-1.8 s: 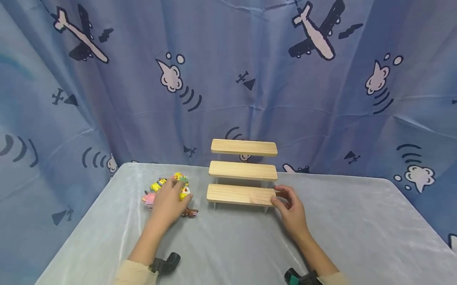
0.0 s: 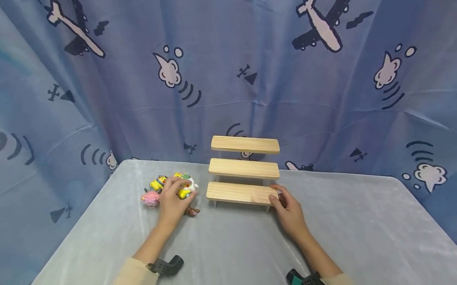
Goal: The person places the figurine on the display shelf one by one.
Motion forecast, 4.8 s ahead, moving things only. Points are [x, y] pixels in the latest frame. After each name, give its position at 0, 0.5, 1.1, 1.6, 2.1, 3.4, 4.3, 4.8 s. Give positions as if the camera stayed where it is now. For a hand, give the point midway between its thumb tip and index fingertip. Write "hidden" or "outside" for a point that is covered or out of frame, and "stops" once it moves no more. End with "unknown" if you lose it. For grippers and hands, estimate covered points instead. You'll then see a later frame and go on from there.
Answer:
yellow figurine with white hood: [187, 190] [190, 192] [195, 195] [194, 196] [189, 192] [208, 182] [253, 176] [258, 182]
left hand: [203, 187] [204, 189] [209, 191] [207, 191] [203, 185] [221, 177] [267, 171] [274, 178]

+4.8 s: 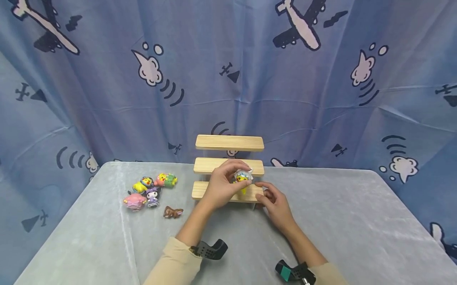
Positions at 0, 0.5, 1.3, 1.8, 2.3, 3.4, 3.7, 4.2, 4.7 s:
left hand: [258, 175] [262, 178] [261, 181] [258, 184] [254, 185] [255, 182] [249, 181] [240, 182] [217, 187]

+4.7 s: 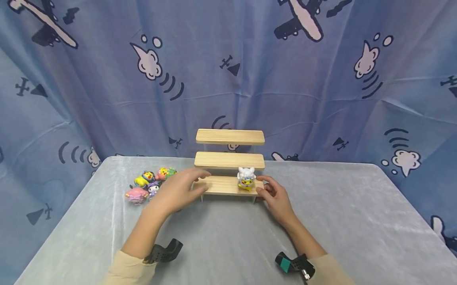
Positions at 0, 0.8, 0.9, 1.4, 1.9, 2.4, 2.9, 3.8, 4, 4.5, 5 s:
small brown figurine: [174, 205] [174, 205] [174, 205] hidden hidden hidden hidden [182, 203] [187, 202] [184, 201] [181, 199]
left hand: [217, 181] [201, 198] [201, 201] [199, 196] [195, 199] [191, 199] [195, 198] [197, 190] [199, 193] stops

